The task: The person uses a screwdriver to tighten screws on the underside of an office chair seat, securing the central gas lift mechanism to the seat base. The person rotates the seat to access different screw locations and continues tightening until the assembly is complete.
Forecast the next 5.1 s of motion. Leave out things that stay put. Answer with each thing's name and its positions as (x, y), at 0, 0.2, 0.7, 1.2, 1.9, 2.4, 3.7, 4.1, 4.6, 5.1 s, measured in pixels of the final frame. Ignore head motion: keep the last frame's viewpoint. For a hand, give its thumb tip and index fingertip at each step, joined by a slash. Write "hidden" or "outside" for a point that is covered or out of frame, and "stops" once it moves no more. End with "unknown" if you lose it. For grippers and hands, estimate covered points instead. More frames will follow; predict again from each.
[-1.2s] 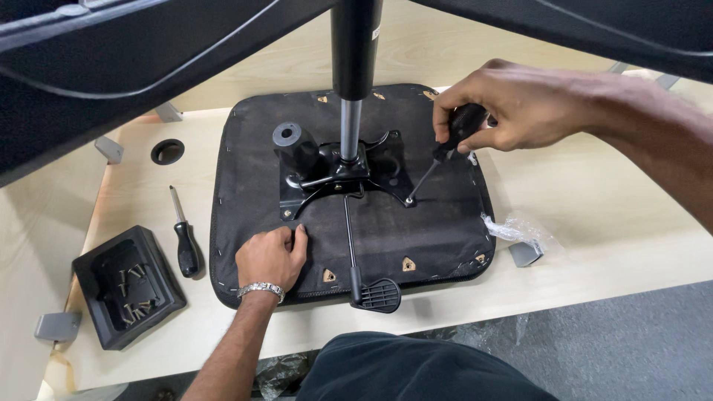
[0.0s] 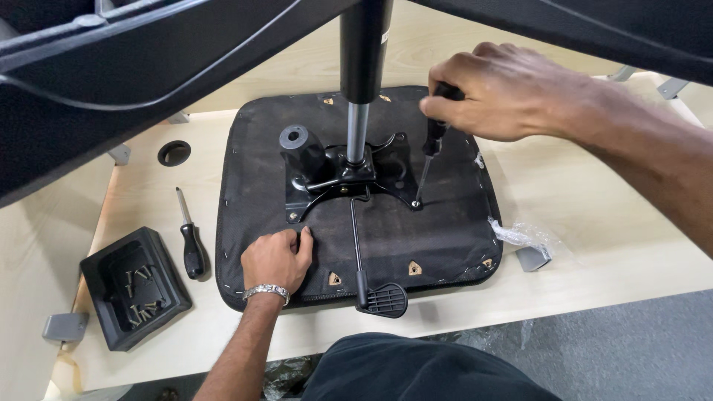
black-handled screwdriver: (433, 140) (443, 145) (435, 145) (443, 147) (447, 150) (442, 149) (435, 144) (435, 149) (420, 149) (427, 150)
right hand: (422, 105)/(450, 101) (437, 104)/(480, 123) (424, 137)/(436, 114) (440, 150)/(442, 120) (462, 154)/(450, 141) (470, 143)/(436, 137) (420, 121)/(444, 97) (421, 120)/(443, 111) (401, 131)/(411, 124) (408, 137)/(424, 113)

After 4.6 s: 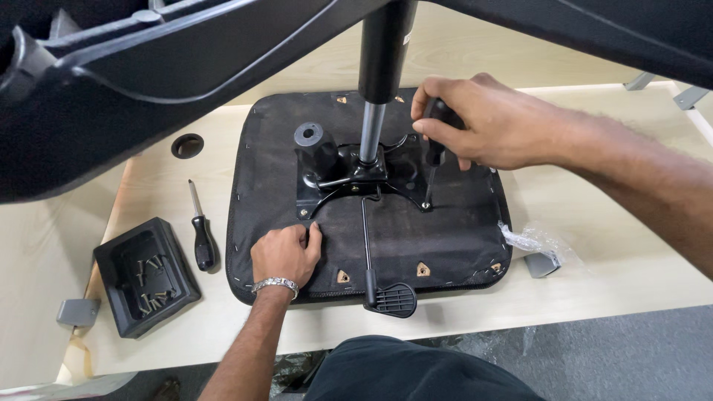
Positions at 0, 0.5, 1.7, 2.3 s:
black-handled screwdriver: (435, 149) (442, 150) (456, 152) (461, 153)
right hand: (417, 130)/(427, 124) (423, 136)/(440, 113) (457, 157)/(451, 129) (468, 166)/(459, 139)

